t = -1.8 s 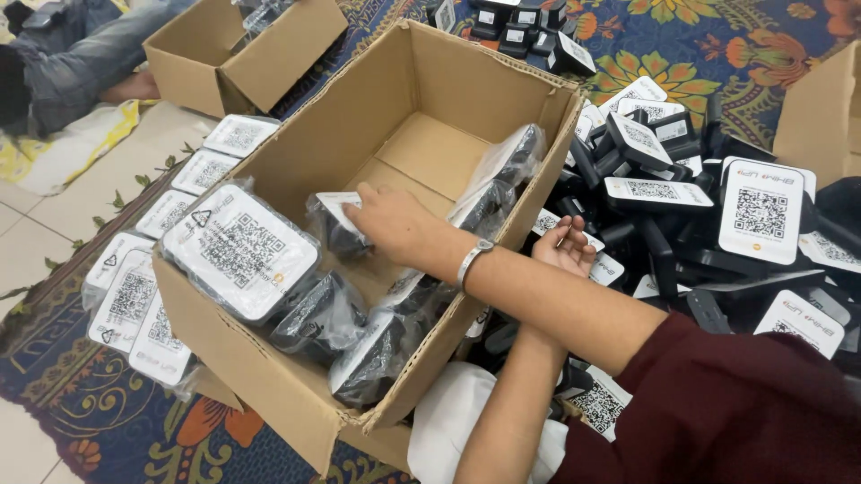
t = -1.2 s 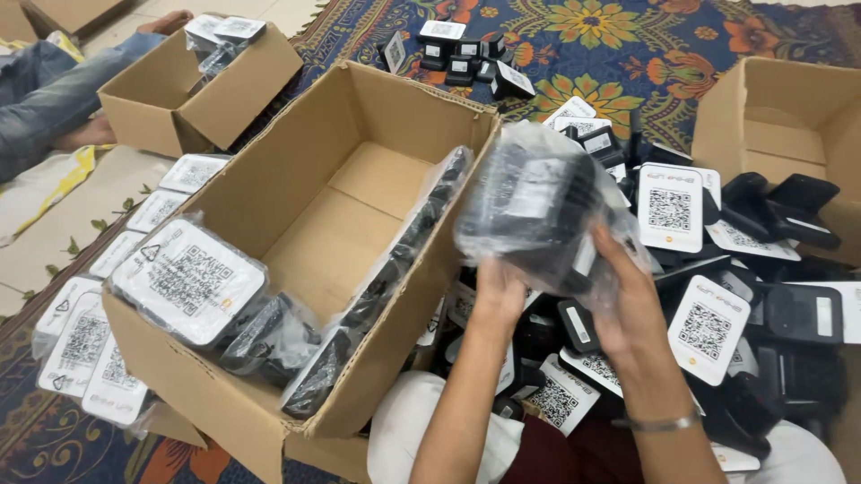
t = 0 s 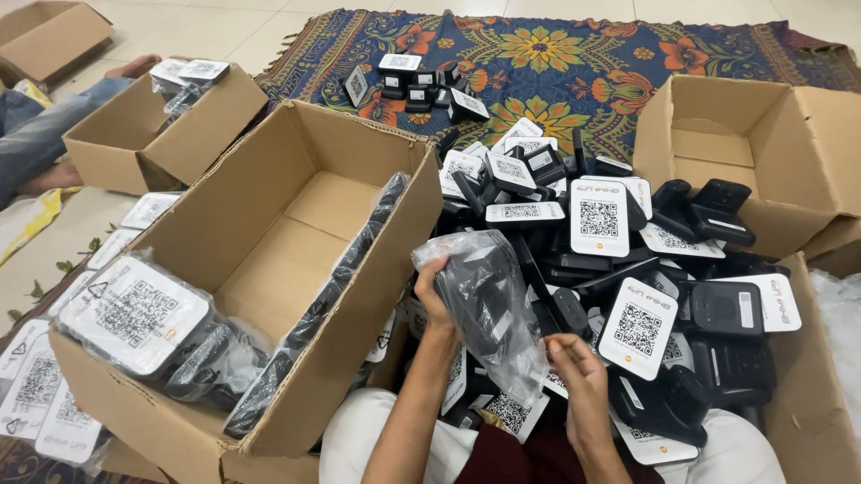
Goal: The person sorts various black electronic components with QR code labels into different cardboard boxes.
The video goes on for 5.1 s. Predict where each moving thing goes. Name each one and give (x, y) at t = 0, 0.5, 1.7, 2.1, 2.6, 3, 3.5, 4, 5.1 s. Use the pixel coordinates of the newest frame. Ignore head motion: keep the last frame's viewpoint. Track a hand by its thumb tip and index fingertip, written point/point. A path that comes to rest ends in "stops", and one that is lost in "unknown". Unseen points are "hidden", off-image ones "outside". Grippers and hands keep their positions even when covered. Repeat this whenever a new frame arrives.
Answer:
black QR code stand device: (482, 298) (485, 314) (511, 331) (521, 334) (533, 328) (574, 363) (579, 364) (578, 363) (602, 361)
clear plastic bag: (484, 309) (485, 316) (503, 319) (510, 321) (515, 314) (506, 306) (505, 308) (508, 307) (513, 308)
left hand: (439, 256)/(466, 248) (446, 258)/(472, 255) (453, 262)/(481, 264) (455, 268)/(476, 266) (462, 266)/(487, 267) (458, 261)/(476, 262) stops
right hand: (553, 346)/(542, 342) (515, 372)/(528, 332) (514, 382)/(553, 328) (540, 381)/(573, 361) (551, 365)/(569, 350) (631, 358)/(612, 351) (642, 359)/(614, 353) (641, 358)/(614, 349) (661, 361)/(639, 342)

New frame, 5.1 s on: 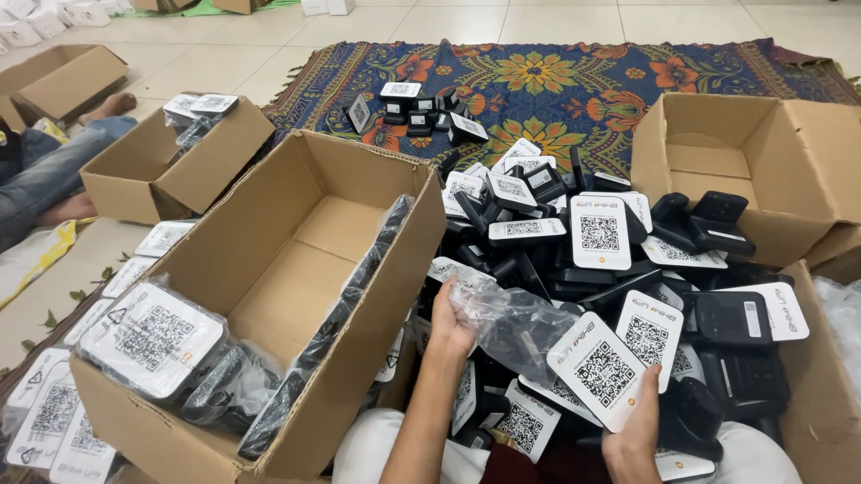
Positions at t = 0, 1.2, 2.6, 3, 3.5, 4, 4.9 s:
black QR code stand device: (601, 372) (550, 245) hidden hidden hidden hidden hidden
clear plastic bag: (511, 323) (508, 296) (506, 318) (544, 313) (544, 317) (533, 308) (793, 300)
left hand: (452, 277)/(469, 278) (454, 269)/(474, 271) (475, 275)/(492, 278) (526, 296)/(516, 270) (545, 319)/(550, 293) (530, 304)/(525, 290) (724, 362)/(716, 308)
right hand: (658, 371)/(637, 353) (591, 255)/(575, 253) (530, 322)/(532, 302) (549, 331)/(568, 289) (552, 336)/(556, 295) (554, 349)/(573, 294) (803, 321)/(802, 289)

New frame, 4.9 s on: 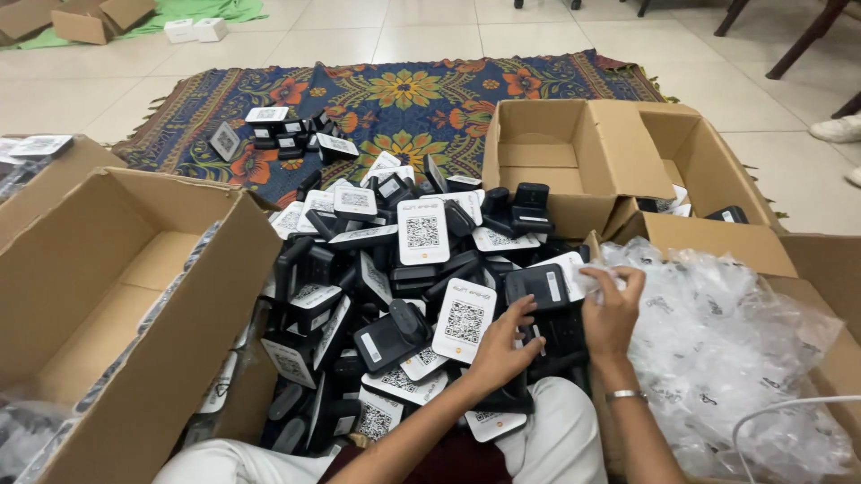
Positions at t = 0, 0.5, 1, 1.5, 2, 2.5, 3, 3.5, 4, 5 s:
clear plastic bag: (581, 278) (646, 327) (647, 322) hidden hidden hidden hidden hidden hidden hidden
black QR code stand device: outside outside outside outside outside outside outside (214, 358) (336, 372) (320, 341)
clear plastic bag: outside outside outside outside outside outside outside (201, 363) (325, 376) (318, 346)
left hand: (540, 343)/(529, 295) (587, 365)/(584, 324) (559, 357)/(558, 324) (440, 345)/(437, 316) (264, 304)/(270, 292) (216, 310)/(222, 301) (221, 309)/(225, 302) (182, 306)/(234, 287) (282, 345)/(323, 301) (258, 318)/(287, 293)
right hand: (592, 295)/(584, 268) (635, 341)/(639, 334) (633, 340)/(637, 338) (540, 329)/(542, 307) (241, 359)/(224, 347) outside outside (251, 351)/(249, 338) (386, 354)/(379, 350) (388, 360)/(376, 351)

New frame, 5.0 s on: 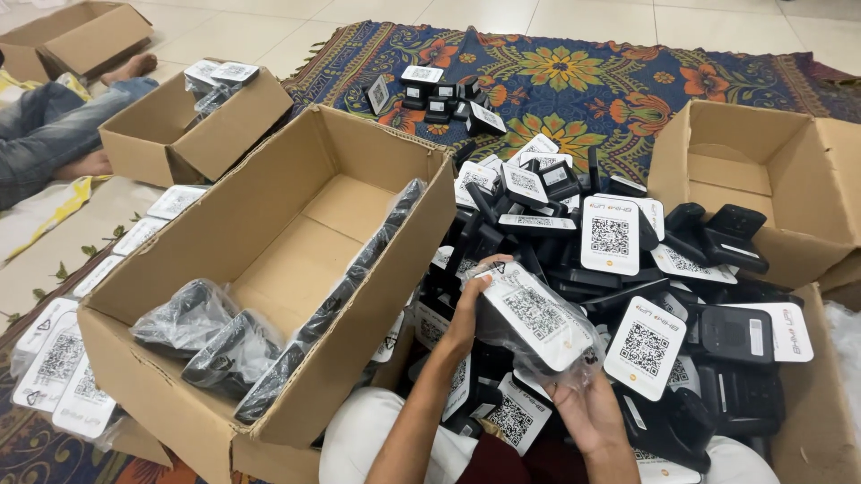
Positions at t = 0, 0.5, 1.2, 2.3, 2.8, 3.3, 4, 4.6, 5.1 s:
black QR code stand device: (531, 315) (522, 342) (511, 349) (573, 303) (510, 193) (488, 206) stops
clear plastic bag: (531, 320) (519, 336) (506, 331) (501, 304) (501, 290) (508, 297) (550, 426) (669, 399) (856, 392)
left hand: (487, 277)/(509, 260) (491, 286)/(513, 282) (480, 267)/(496, 277) (454, 258)/(463, 268) (459, 254)/(470, 264) (457, 250)/(468, 259) (557, 321)/(556, 318) (654, 399)/(655, 368) (771, 436)/(756, 389)
right hand: (582, 352)/(562, 339) (574, 350)/(539, 339) (544, 359)/(503, 356) (599, 328)/(583, 322) (523, 203)/(516, 208) (527, 227)/(530, 228) (604, 435)/(568, 390) (693, 429)/(690, 388) (830, 421)/(846, 395)

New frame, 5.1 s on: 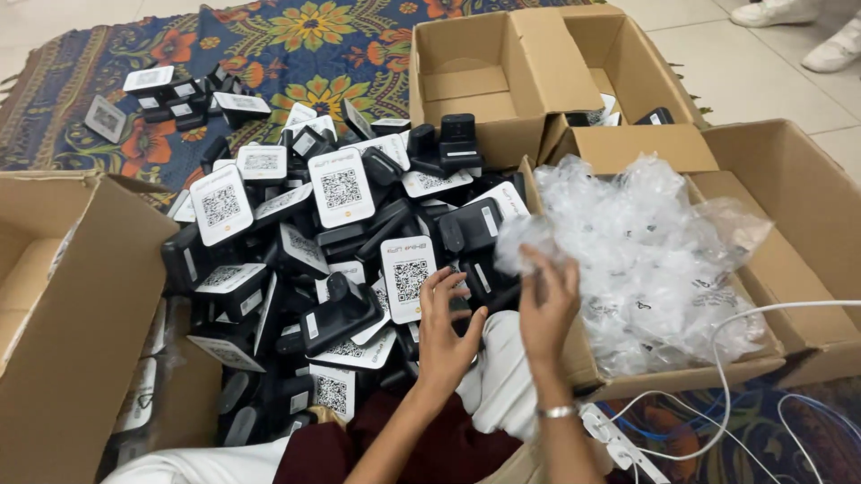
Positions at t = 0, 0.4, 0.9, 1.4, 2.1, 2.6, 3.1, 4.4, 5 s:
clear plastic bag: (526, 245) (640, 197) (609, 243) hidden hidden hidden hidden hidden hidden
black QR code stand device: outside outside outside outside outside outside outside (273, 343) (241, 334)
clear plastic bag: outside outside outside outside outside outside outside (283, 336) (272, 328)
left hand: (483, 311)/(463, 279) (510, 313)/(500, 284) (534, 316)/(528, 287) (511, 310)/(503, 282) (294, 302)/(281, 289) (173, 297)/(171, 286) (153, 301)/(152, 291) (224, 337)/(236, 304) (176, 336)/(185, 316)
right hand: (527, 273)/(527, 248) (611, 205)/(637, 198) (596, 256)/(597, 241) (574, 256)/(591, 237) (269, 367)/(254, 342) outside outside (329, 362)/(335, 328) (361, 334)/(356, 324)

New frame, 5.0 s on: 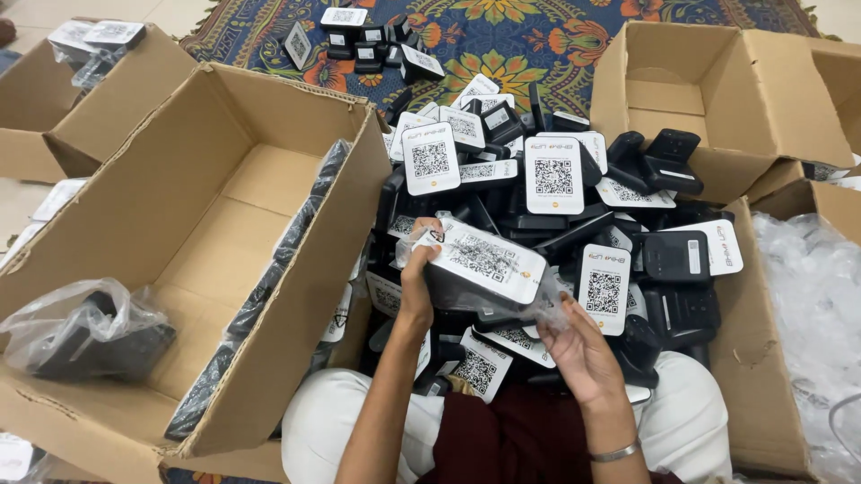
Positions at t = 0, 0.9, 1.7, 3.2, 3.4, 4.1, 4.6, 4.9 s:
black QR code stand device: (484, 269) (485, 306) (531, 242) (516, 132) stops
clear plastic bag: (490, 273) (479, 292) (428, 227) (458, 277) (482, 274) (522, 284) (608, 338) (720, 348)
left hand: (435, 250)/(441, 234) (461, 245)/(472, 258) (363, 234)/(375, 225) (390, 230)/(403, 222) (424, 231)/(424, 218) (509, 275)/(502, 264) (625, 354)/(625, 314) (715, 376)/(729, 331)
right hand: (567, 309)/(556, 297) (532, 309)/(485, 298) (549, 259)/(537, 245) (493, 331)/(474, 319) (498, 326)/(504, 274) (518, 322)/(549, 279) (613, 342)/(621, 330) (742, 373)/(745, 351)

